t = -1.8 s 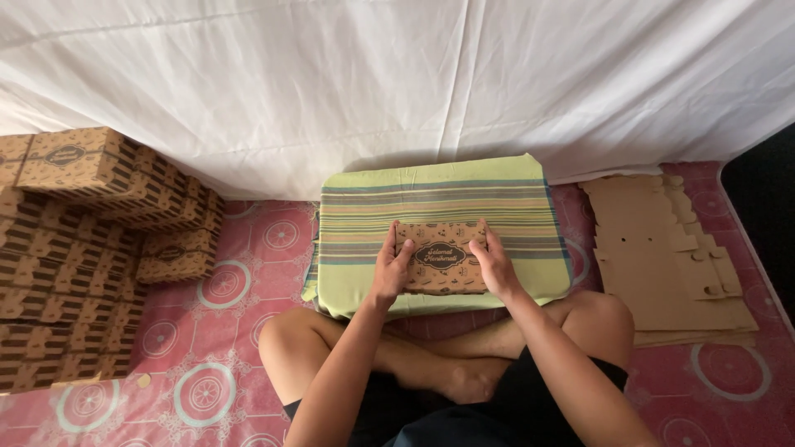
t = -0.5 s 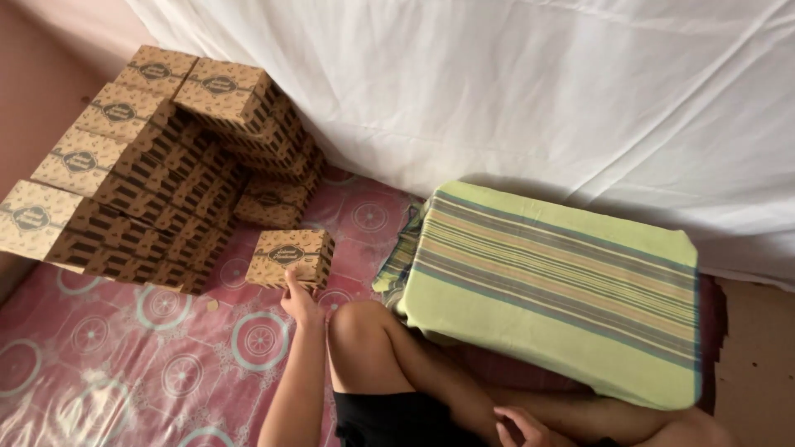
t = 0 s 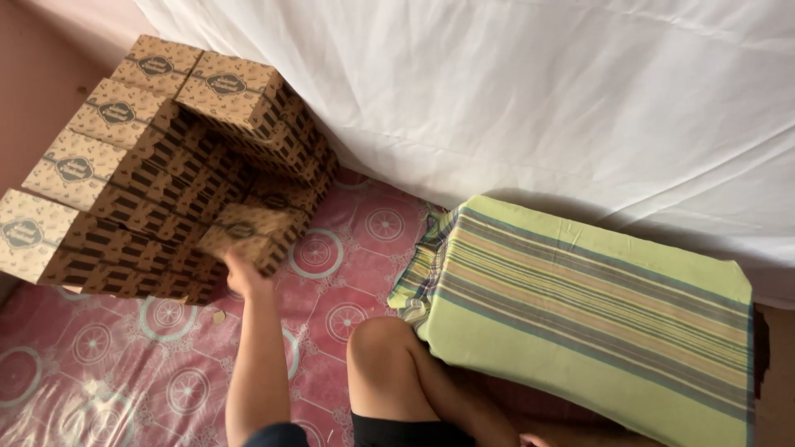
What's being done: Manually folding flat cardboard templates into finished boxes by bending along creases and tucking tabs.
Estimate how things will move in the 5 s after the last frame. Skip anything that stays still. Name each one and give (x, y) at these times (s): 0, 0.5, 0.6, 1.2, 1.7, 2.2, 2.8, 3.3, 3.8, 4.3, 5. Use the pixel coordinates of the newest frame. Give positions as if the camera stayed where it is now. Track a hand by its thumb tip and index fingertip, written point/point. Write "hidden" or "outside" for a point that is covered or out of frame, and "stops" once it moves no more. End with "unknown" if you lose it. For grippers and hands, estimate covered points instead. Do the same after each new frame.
folded printed cardboard box: (247, 235) (269, 215) (267, 216) (292, 217) stops
flat cardboard box template: (781, 379) (781, 379) (781, 379) (781, 379) (781, 379) (781, 379) outside outside (641, 433) (623, 417) (552, 378)
left hand: (228, 248)/(241, 257) (265, 232)/(271, 245) (264, 232)/(272, 240) (270, 229)/(279, 234) (380, 362)/(381, 358) unknown

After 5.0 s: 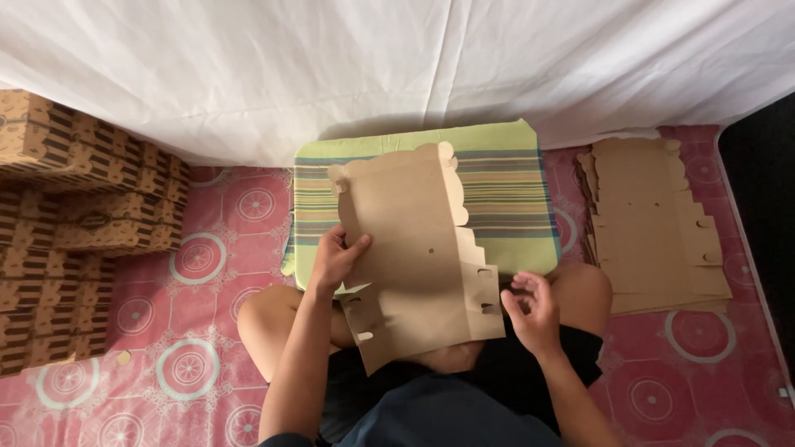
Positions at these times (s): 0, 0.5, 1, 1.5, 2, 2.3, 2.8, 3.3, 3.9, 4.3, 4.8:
flat cardboard box template: (412, 255) (408, 234) (406, 212) (413, 194) (422, 187) (419, 189) stops
left hand: (369, 239)/(365, 232) (362, 200)/(323, 170) (364, 321)/(359, 311) (383, 294)/(340, 268) (374, 283)/(358, 238) (373, 241)/(346, 215) (384, 246)/(355, 224) (492, 271)/(473, 225) (464, 264)/(424, 218) (420, 263)/(393, 227) (380, 262)/(357, 234)
right hand: (498, 296)/(518, 273) (475, 303)/(483, 298) (481, 302)/(482, 311) (476, 282)/(484, 250) (485, 246)/(488, 250) (488, 232)/(500, 241) (479, 223)/(500, 196) (496, 215)/(509, 193) (492, 216)/(507, 193) (491, 218)/(505, 195) (377, 283)/(384, 231)

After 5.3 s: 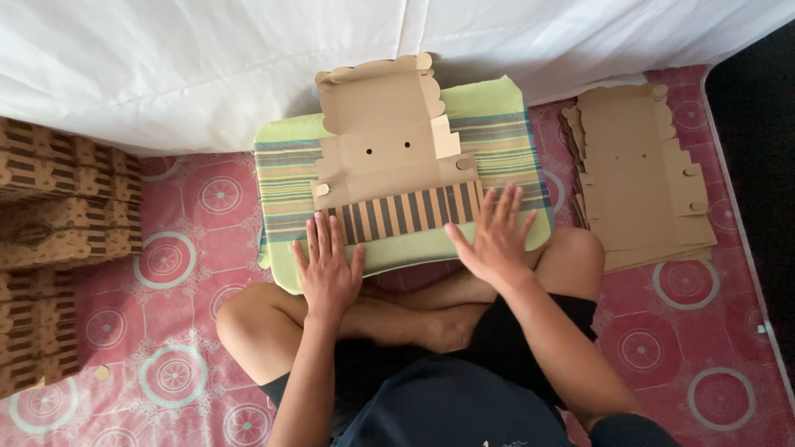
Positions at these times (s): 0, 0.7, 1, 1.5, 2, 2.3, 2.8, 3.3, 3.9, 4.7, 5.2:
flat cardboard box template: (390, 160) (392, 161) (391, 163) (392, 164) (394, 164) (391, 165) (398, 166) (392, 164) (404, 189) (407, 189) (405, 168)
left hand: (362, 247)/(333, 218) (374, 243)/(333, 218) (484, 243)/(449, 191) (397, 240)/(353, 213) (414, 244)/(384, 208) (367, 255)/(336, 222) (372, 254)/(341, 222) (465, 243)/(442, 198) (364, 297)/(348, 238) (346, 240)/(338, 233) (350, 174)/(318, 172)
right hand: (441, 230)/(480, 190) (437, 261)/(469, 192) (460, 259)/(471, 193) (455, 262)/(468, 194) (459, 264)/(470, 196) (408, 262)/(437, 190) (411, 245)/(430, 197) (462, 248)/(474, 188) (468, 276)/(474, 210) (519, 249)/(469, 201) (469, 193)/(493, 163)

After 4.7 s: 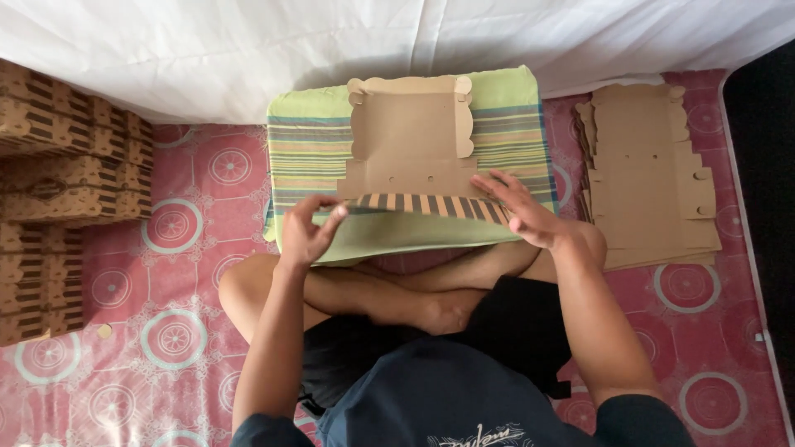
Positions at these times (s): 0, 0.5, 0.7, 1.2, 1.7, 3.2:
flat cardboard box template: (412, 164) (412, 145) (410, 146) (412, 145) (414, 141) (406, 153)
left hand: (348, 210)/(341, 203) (357, 146)/(325, 143) (363, 157)/(333, 140) (441, 165)/(424, 135) (426, 158)/(408, 125) (360, 169)/(359, 148)
right hand: (520, 227)/(474, 180) (474, 173)/(501, 144) (460, 169)/(465, 134) (457, 174)/(464, 137) (451, 175)/(462, 135) (453, 153)/(476, 121)

